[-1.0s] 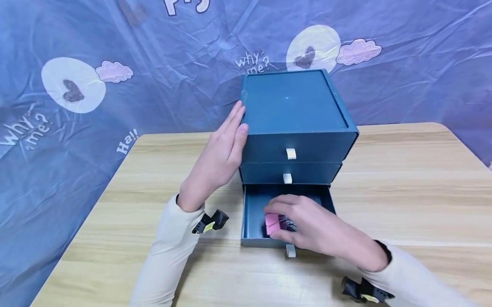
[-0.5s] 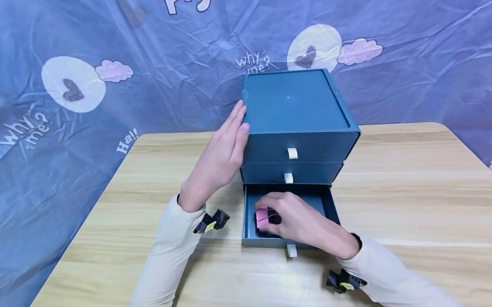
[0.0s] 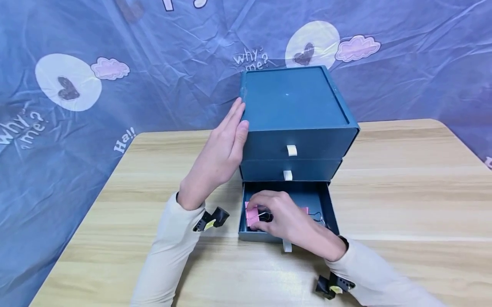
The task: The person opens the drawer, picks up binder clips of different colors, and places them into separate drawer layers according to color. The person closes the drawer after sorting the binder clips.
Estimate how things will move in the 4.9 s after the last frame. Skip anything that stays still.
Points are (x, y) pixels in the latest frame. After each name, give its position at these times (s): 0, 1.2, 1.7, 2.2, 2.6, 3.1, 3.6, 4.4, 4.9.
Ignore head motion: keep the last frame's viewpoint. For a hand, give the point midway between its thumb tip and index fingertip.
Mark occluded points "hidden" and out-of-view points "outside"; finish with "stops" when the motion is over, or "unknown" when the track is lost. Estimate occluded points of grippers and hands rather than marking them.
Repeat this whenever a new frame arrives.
right hand: (253, 220) (258, 211) (273, 227) (299, 279) (295, 278) (289, 267) (291, 261) (288, 250) (286, 244)

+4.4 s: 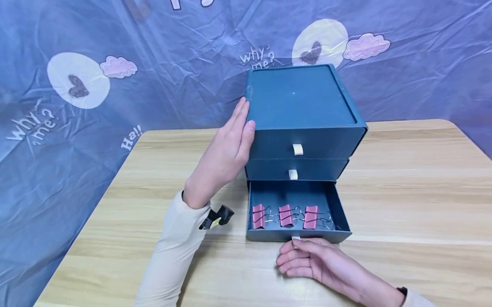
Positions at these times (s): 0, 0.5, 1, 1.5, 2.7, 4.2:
teal drawer with white pull tab: (296, 213) (293, 210) (293, 206) (293, 204) (291, 193) hidden
right hand: (293, 250) (290, 244) (290, 236) (290, 231) (287, 206) unknown

